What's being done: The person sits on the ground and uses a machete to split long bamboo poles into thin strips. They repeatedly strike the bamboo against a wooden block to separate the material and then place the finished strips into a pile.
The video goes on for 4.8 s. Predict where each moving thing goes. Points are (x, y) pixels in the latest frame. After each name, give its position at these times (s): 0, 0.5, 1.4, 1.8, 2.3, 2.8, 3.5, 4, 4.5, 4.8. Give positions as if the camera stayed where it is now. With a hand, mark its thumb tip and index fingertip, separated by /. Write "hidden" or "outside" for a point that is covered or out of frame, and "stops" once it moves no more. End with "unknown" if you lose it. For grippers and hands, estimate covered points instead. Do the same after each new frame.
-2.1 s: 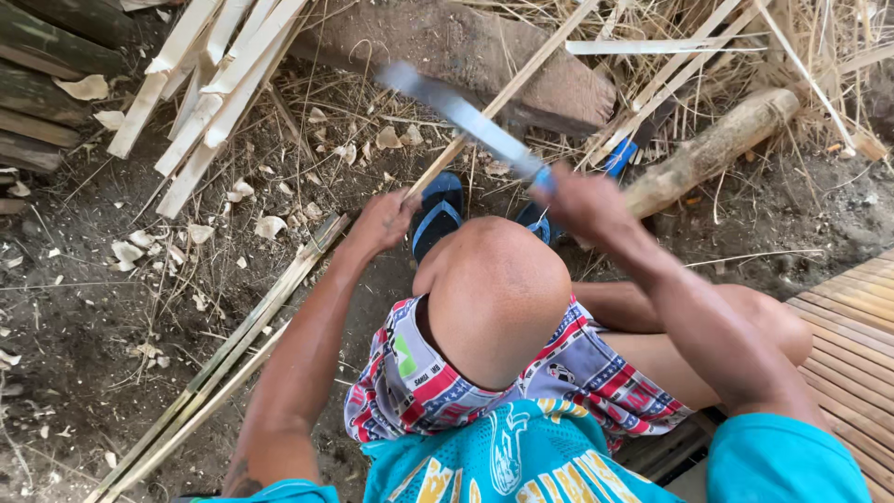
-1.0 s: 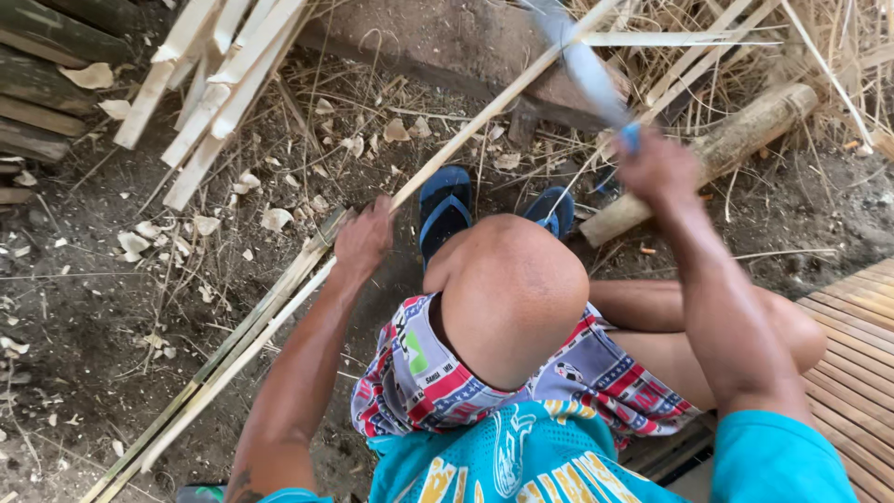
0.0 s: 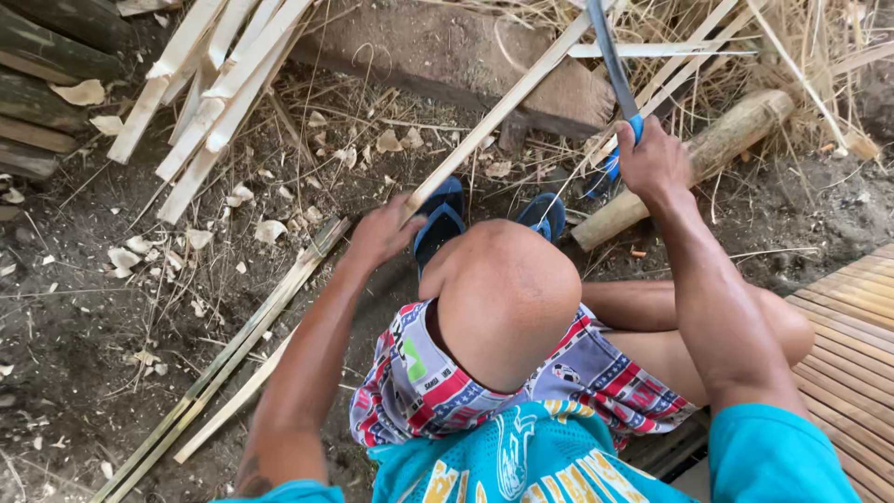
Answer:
machete with blue handle: (613, 67) (531, 103) (636, 68) (471, 187) (630, 65) (641, 60) (561, 89) (500, 153) (453, 187) (638, 57)
thin bamboo strip with green back: (405, 212) (389, 222) (375, 229) (395, 221) (373, 238) (385, 232) (384, 239) (383, 247) (357, 254) (356, 258)
left hand: (421, 219)/(407, 191) (427, 200)/(410, 196) (407, 215)/(389, 210) (418, 191)/(410, 205) (402, 212)/(396, 225) (401, 215)/(399, 239) (435, 201)/(426, 221) (410, 214)/(405, 234) (415, 197)/(408, 204) (407, 213)/(402, 213)
right hand: (622, 124)/(643, 137) (579, 165)/(598, 177) (641, 112)/(658, 116) (536, 222)/(560, 213) (626, 121)/(639, 140) (641, 110)/(644, 138) (583, 141)/(603, 156) (563, 201)/(588, 188) (535, 216)/(547, 207) (630, 103)/(633, 131)

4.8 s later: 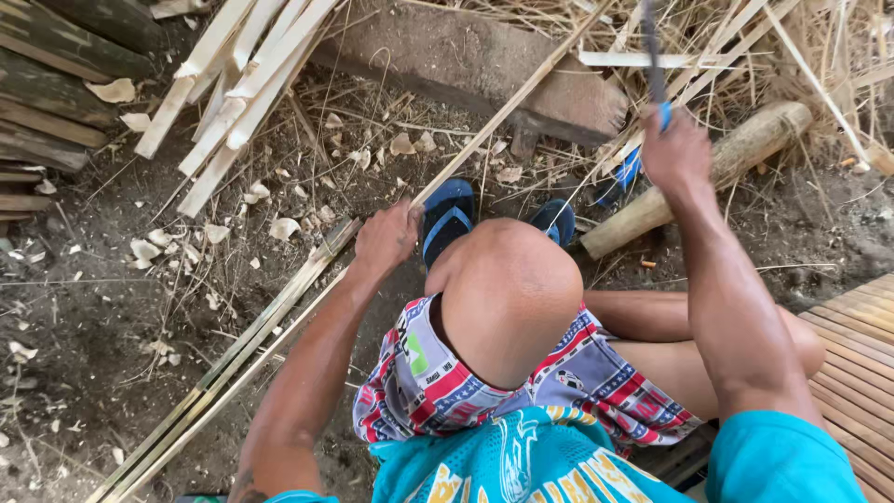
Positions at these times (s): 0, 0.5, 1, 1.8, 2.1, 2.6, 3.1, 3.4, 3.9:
machete with blue handle: (654, 59) (508, 134) (687, 65) (567, 87) (473, 132) (371, 132) (367, 126) (372, 118) (470, 90)
thin bamboo strip with green back: (363, 251) (353, 256) (348, 265) (307, 292) (232, 372) (209, 410) stops
long bamboo slat: (286, 56) (286, 56) (286, 56) (286, 56) (286, 56) (286, 56) (314, 1) (335, 1) (474, 59)
left hand: (416, 208)/(411, 207) (420, 195)/(414, 192) (397, 221)/(393, 215) (455, 165)/(448, 136) (371, 228)/(356, 211) (328, 203)/(322, 189) (274, 110)/(263, 69) (279, 109)/(271, 85) (417, 167)/(402, 162)
right hand: (644, 105)/(646, 133) (557, 189)/(579, 184) (669, 123)/(668, 147) (583, 153)/(599, 162) (515, 186)/(537, 186) (434, 189)/(455, 175) (427, 187)/(450, 178) (429, 184)/(456, 174) (522, 171)/(533, 140)

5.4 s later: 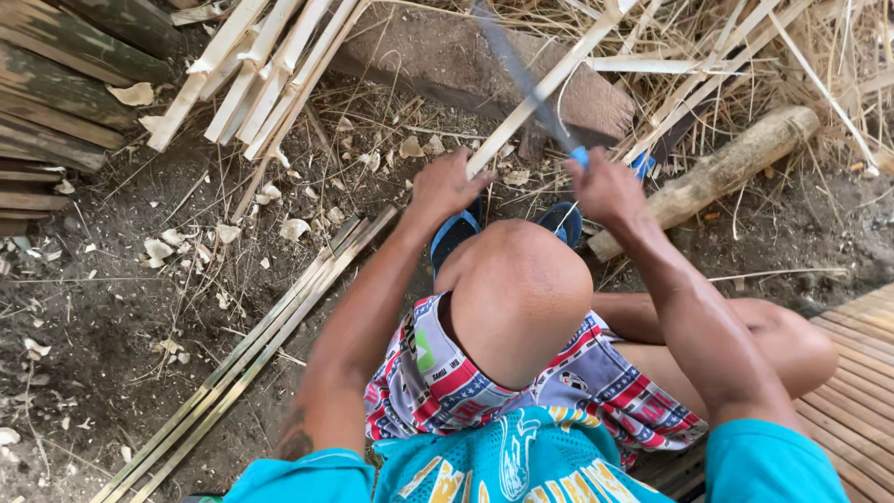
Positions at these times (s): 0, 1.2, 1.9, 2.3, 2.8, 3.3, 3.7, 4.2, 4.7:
machete with blue handle: (538, 103) (481, 148) (627, 80) (518, 114) (489, 135) (573, 75) (602, 78) (542, 95) (493, 133)
long bamboo slat: (534, 101) (492, 138) (457, 173) (454, 169) (440, 188) (408, 209) (392, 227) (397, 214) (426, 183)
left hand: (488, 172)/(463, 163) (451, 192)/(429, 186) (410, 214)/(392, 200) (447, 184)/(423, 193) (462, 169)/(444, 159) (417, 213)/(402, 194) (391, 229)/(379, 215) (444, 180)/(431, 172) (454, 178)/(440, 175)
right hand: (570, 162)/(590, 168) (540, 196)/(565, 187) (633, 123)/(656, 132) (575, 164)/(589, 170) (546, 182)/(573, 180) (600, 123)/(627, 126) (624, 140)/(648, 149) (587, 152)/(610, 153) (548, 187)/(571, 184)

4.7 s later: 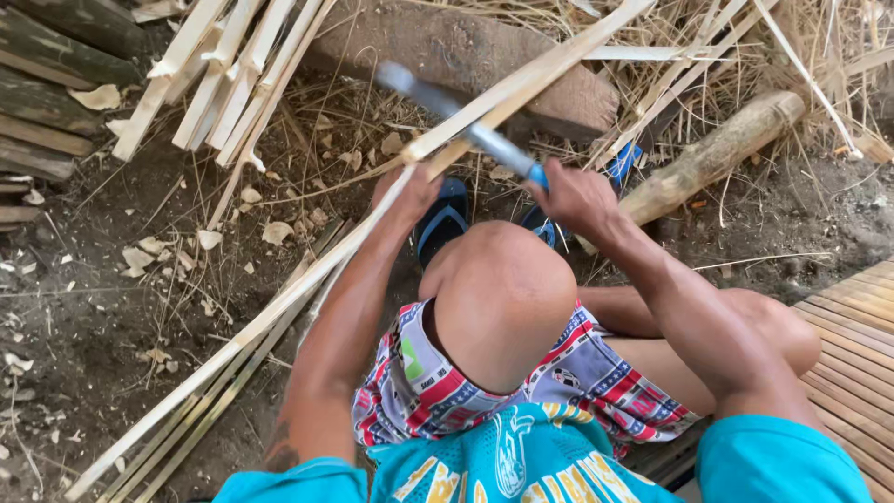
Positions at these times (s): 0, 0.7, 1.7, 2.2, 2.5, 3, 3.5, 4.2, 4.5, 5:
machete with blue handle: (478, 134) (491, 141) (634, 77) (600, 93) (672, 98) (625, 117) (577, 152) (545, 97) (482, 132) (551, 88)
long bamboo slat: (405, 189) (364, 240) (340, 239) (391, 193) (391, 193) (391, 193) (391, 193) (356, 228) (371, 238) (379, 226)
pale inner bamboo sliver: (413, 156) (396, 225) (488, 162) (514, 141) (544, 89) (561, 88) (592, 94) (648, 104) stops
left hand: (441, 180)/(427, 177) (384, 220)/(384, 201) (414, 208)/(397, 184) (456, 199)/(449, 184) (516, 127)/(513, 122) (527, 126)/(522, 128) (626, 51)/(698, 38) (391, 211)/(377, 190) (446, 178)/(440, 170) (433, 187)/(427, 188)
right hand: (534, 186)/(558, 182) (559, 172)/(586, 155) (633, 136)/(638, 156) (596, 157)/(589, 173) (637, 166)/(607, 180) (599, 189)/(579, 205) (575, 192)/(563, 216) (567, 179)/(581, 169) (528, 197)/(548, 192) (579, 145)/(597, 149)

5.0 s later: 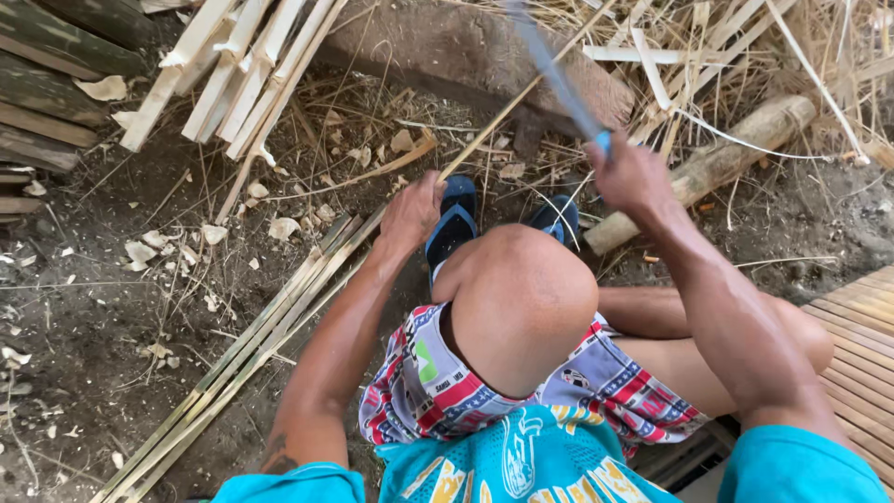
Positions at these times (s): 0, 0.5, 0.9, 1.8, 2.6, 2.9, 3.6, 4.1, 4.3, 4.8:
machete with blue handle: (564, 87) (570, 80) (479, 151) (510, 121) (473, 165) (592, 75) (500, 148) (645, 57) (563, 78) (538, 65)
long bamboo slat: (388, 226) (393, 223) (394, 227) (384, 227) (402, 227) (388, 239) (361, 239) (348, 256) (325, 280) (285, 309)
left hand: (441, 185)/(433, 186) (434, 181)/(437, 192) (437, 181)/(436, 201) (429, 189)/(417, 178) (442, 179)/(437, 196) (406, 212)/(412, 225) (430, 173)/(423, 167) (414, 193)/(405, 171) (457, 204)/(457, 197) (414, 170)/(393, 142)
right hand: (591, 145)/(608, 149) (598, 145)/(614, 157) (545, 198)/(567, 199) (565, 176)/(588, 171) (526, 217)/(549, 210) (603, 137)/(626, 148) (564, 182)/(588, 183) (637, 115)/(655, 129) (582, 145)/(608, 147) (561, 130)/(576, 139)

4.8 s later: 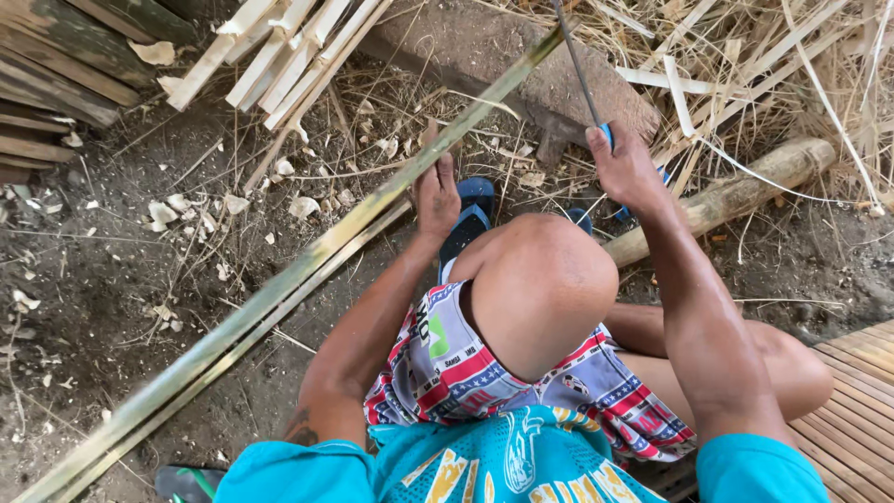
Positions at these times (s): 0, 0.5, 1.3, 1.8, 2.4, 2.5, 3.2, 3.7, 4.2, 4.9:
machete with blue handle: (577, 70) (542, 113) (595, 100) (499, 168) (588, 107) (500, 157) (508, 146) (516, 139) (633, 91) (548, 103)
long bamboo slat: (314, 257) (411, 41) (498, 160) (472, 169) (442, 180) (449, 169) (451, 169) (443, 170) (415, 186) (418, 189)
left hand: (445, 155)/(428, 126) (421, 78)/(433, 72) (490, 173)/(495, 171) (469, 180)/(457, 189) (440, 188)/(431, 187) (440, 179)/(442, 168) (440, 179)/(432, 180) (454, 174)/(441, 170) (418, 194)/(403, 197) (435, 184)/(428, 205)
right hand: (592, 134)/(604, 146) (561, 178)/(576, 186) (605, 184)/(615, 189) (570, 197)/(592, 196) (613, 166)/(634, 173) (556, 219)/(576, 210) (571, 206)/(595, 206) (562, 204)/(582, 205) (634, 154)/(651, 165) (583, 173)/(607, 179)

